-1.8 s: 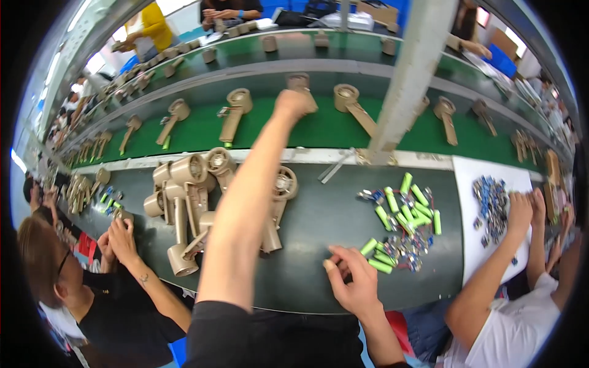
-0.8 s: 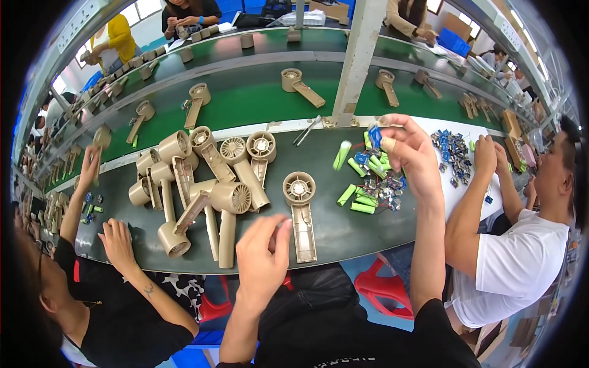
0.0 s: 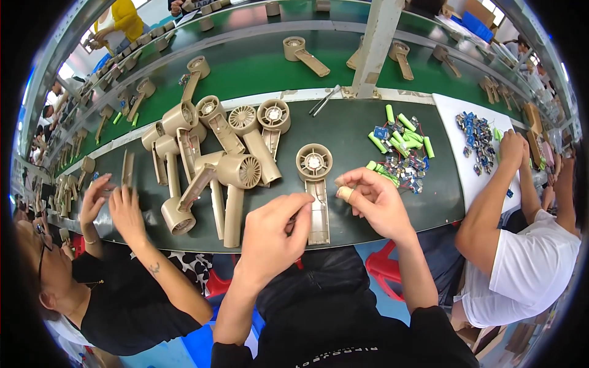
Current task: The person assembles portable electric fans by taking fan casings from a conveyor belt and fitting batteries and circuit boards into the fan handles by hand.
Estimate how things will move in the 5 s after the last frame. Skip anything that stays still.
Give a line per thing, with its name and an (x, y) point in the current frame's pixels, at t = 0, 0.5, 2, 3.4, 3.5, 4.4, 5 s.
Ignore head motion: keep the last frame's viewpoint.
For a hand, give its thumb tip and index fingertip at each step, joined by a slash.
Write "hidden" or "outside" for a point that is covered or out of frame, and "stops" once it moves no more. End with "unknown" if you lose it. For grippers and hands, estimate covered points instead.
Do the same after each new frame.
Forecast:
beige fan casing: (316, 189) (316, 189) (316, 188) (315, 192) (316, 192) (315, 187) (171, 72)
green battery with wired circuit board: (293, 222) hidden (303, 194) (307, 194) (308, 194) (308, 185) (167, 68)
left hand: (312, 208)/(307, 209) (306, 208)/(304, 203) (297, 206)/(301, 180) (300, 204)/(305, 180) (300, 204)/(307, 180) (307, 206)/(303, 175) (178, 68)/(164, 70)
right hand: (340, 193)/(338, 184) (320, 198)/(311, 189) (314, 192)/(313, 188) (318, 193)/(317, 186) (319, 193)/(318, 186) (324, 189)/(321, 178) (334, 192)/(336, 164)

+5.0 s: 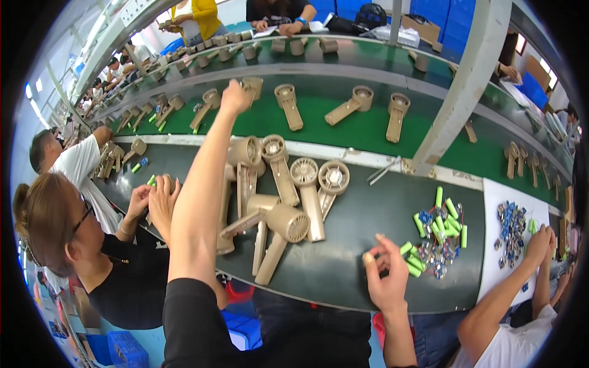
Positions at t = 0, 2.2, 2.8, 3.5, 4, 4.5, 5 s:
beige fan casing: (247, 92) (249, 139) stops
beige fan casing: (288, 106) (288, 106) (361, 253) (362, 258) (364, 260) (330, 180) (297, 107)
beige fan casing: (350, 104) (350, 104) (350, 104) (350, 104) (350, 104) (350, 104) (312, 91)
green battery with wired circuit board: (243, 86) (236, 155) (236, 155) (236, 155) (236, 155) hidden hidden
green battery with wired circuit board: hidden (333, 269) (350, 255) (349, 256) (353, 258) (310, 162) (284, 107)
left hand: (254, 91)/(240, 86) (350, 269)/(350, 268) (345, 264)/(351, 249) (342, 266)/(349, 248) (343, 266)/(354, 250) (315, 178)/(311, 146) (294, 101)/(291, 86)
right hand: (368, 259)/(379, 236) (375, 266)/(373, 257) (359, 261)/(359, 255) (358, 257)/(362, 253) (362, 258)/(363, 254) (386, 253)/(394, 237) (373, 261)/(378, 243)

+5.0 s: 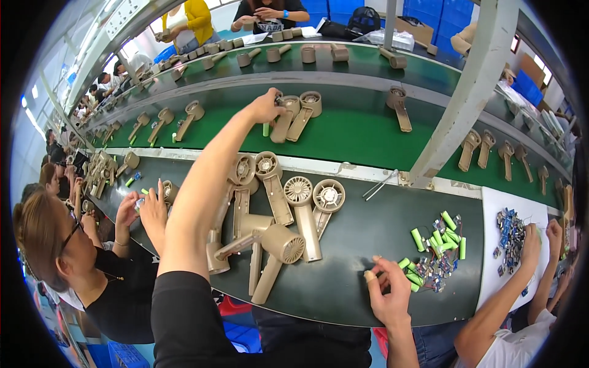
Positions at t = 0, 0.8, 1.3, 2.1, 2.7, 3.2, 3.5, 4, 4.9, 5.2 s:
beige fan casing: (284, 117) (259, 161) (259, 161) (259, 161) (259, 161) (259, 161) (259, 161) hidden hidden hidden
beige fan casing: (262, 104) (235, 88) (364, 264) (365, 268) (365, 269) (371, 274) (367, 275) (366, 278) (364, 273) (363, 274)
green battery with wired circuit board: (271, 118) (258, 147) (258, 147) (258, 147) (258, 147) (258, 147) (258, 147) hidden hidden hidden
green battery with wired circuit board: hidden hidden (452, 282) (335, 300) (344, 286) (354, 285) (358, 287) (363, 291) (357, 288) (356, 287)
left hand: (282, 110)/(278, 93) (221, 110)/(221, 115) (348, 290)/(343, 287) (332, 280)/(341, 275) (346, 276)/(350, 269) (341, 276)/(349, 262) (347, 279)/(355, 263) (348, 286)/(359, 269) (347, 281)/(353, 265) (345, 280)/(354, 265)
right hand: (368, 277)/(374, 260) (404, 263)/(409, 253) (450, 244)/(455, 231) (381, 280)/(380, 269) (364, 277)/(361, 269) (363, 275)/(367, 271) (362, 276)/(362, 272) (369, 275)/(362, 272) (360, 277)/(366, 272) (362, 275)/(366, 272)

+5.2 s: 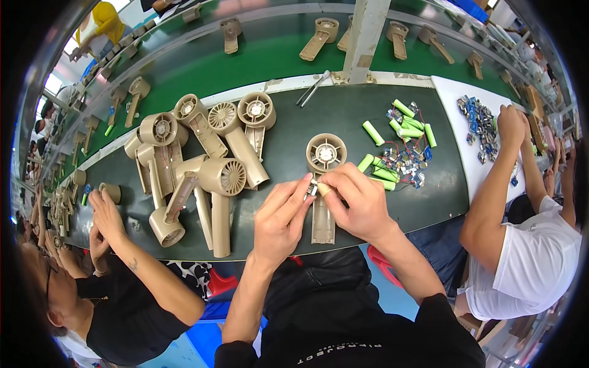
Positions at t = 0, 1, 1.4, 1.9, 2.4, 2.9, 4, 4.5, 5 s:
beige fan casing: (324, 184) (195, 28) (129, 99) stops
beige fan casing: (231, 35) (231, 35) (231, 35) (200, 33) (273, 40) (312, 183) (313, 180) (316, 185) (319, 187)
green battery with wired circuit board: (312, 189) (175, 27) (165, 74) (142, 87) stops
green battery with wired circuit board: hidden hidden hidden hidden (399, 155) (402, 167) (296, 217) (284, 199) (302, 190)
left hand: (307, 198)/(310, 175) (198, 52)/(177, 49) (169, 90)/(160, 85) (204, 62)/(200, 68) (253, 116)/(257, 127) (311, 227)/(307, 226) (308, 207)/(309, 205) (295, 201)/(297, 188) (302, 202)/(298, 178)
right hand: (324, 186)/(326, 179) (341, 183)/(343, 155) (332, 196)/(332, 173) (329, 198)/(327, 176) (402, 140)/(403, 131) (400, 168)/(398, 152) (340, 190)/(330, 179) (316, 195)/(310, 188) (315, 192)/(315, 187)

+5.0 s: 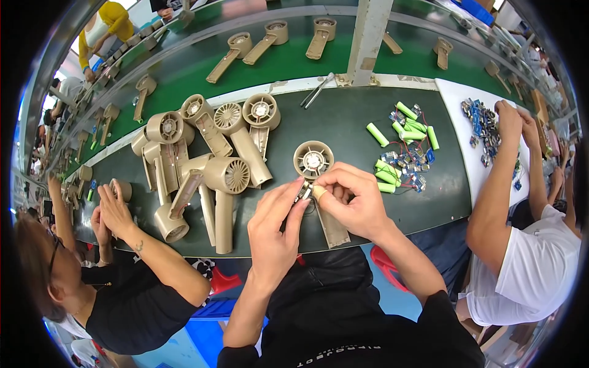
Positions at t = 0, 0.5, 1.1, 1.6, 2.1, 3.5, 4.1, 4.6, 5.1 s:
beige fan casing: (321, 189) (323, 191) (317, 190) (160, 58) (150, 88) stops
beige fan casing: (229, 57) (229, 57) (229, 57) (229, 57) (229, 57) (312, 181) stops
green battery with wired circuit board: (305, 191) (310, 194) (312, 192) (151, 69) hidden hidden hidden hidden hidden
green battery with wired circuit board: hidden hidden hidden hidden hidden hidden (398, 177) (425, 191) (394, 173)
green battery with wired circuit board: hidden hidden hidden hidden hidden (390, 174) (348, 212) stops
left hand: (304, 203)/(300, 179) (309, 204)/(306, 181) (315, 208)/(308, 179) (161, 65)/(149, 56) (173, 81)/(163, 68) (325, 212)/(302, 207) (327, 216)/(313, 204) (339, 210)/(340, 203) (377, 200)/(374, 175)
right hand: (317, 193)/(317, 188) (322, 189)/(321, 183) (328, 185)/(326, 170) (343, 183)/(343, 160) (335, 192)/(335, 173) (396, 184)/(400, 174) (426, 181)/(430, 176) (429, 188)/(447, 170) (402, 187)/(414, 170)

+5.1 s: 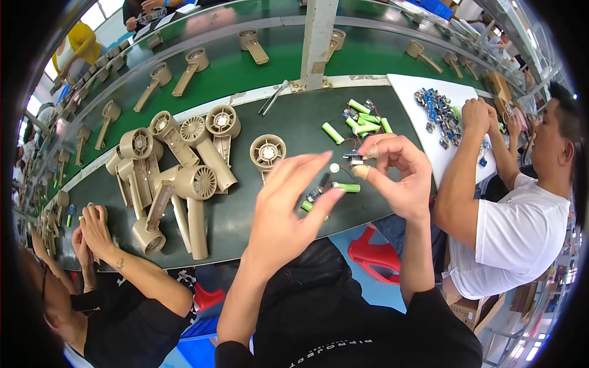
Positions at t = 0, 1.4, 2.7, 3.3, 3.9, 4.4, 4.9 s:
beige fan casing: (269, 167) (276, 181) (277, 184) (182, 62) (153, 87) stops
beige fan casing: (190, 71) (190, 71) (190, 71) (190, 71) (190, 71) (138, 41) (265, 180)
green battery with wired circuit board: (348, 162) (256, 190) (272, 191) (162, 61) (137, 109) stops
green battery with wired circuit board: (344, 188) (344, 188) (344, 188) (344, 188) (344, 188) (344, 188) (323, 189)
left hand: (333, 187)/(327, 164) (258, 198)/(254, 182) (267, 200)/(266, 177) (171, 77)/(157, 60) (139, 105)/(133, 103) (136, 77)/(127, 96) (280, 217)/(260, 215)
right hand: (358, 174)/(366, 156) (279, 188)/(277, 183) (281, 184)/(276, 178) (301, 173)/(296, 151) (298, 184)/(293, 164) (329, 155)/(326, 144) (326, 198)/(324, 183)

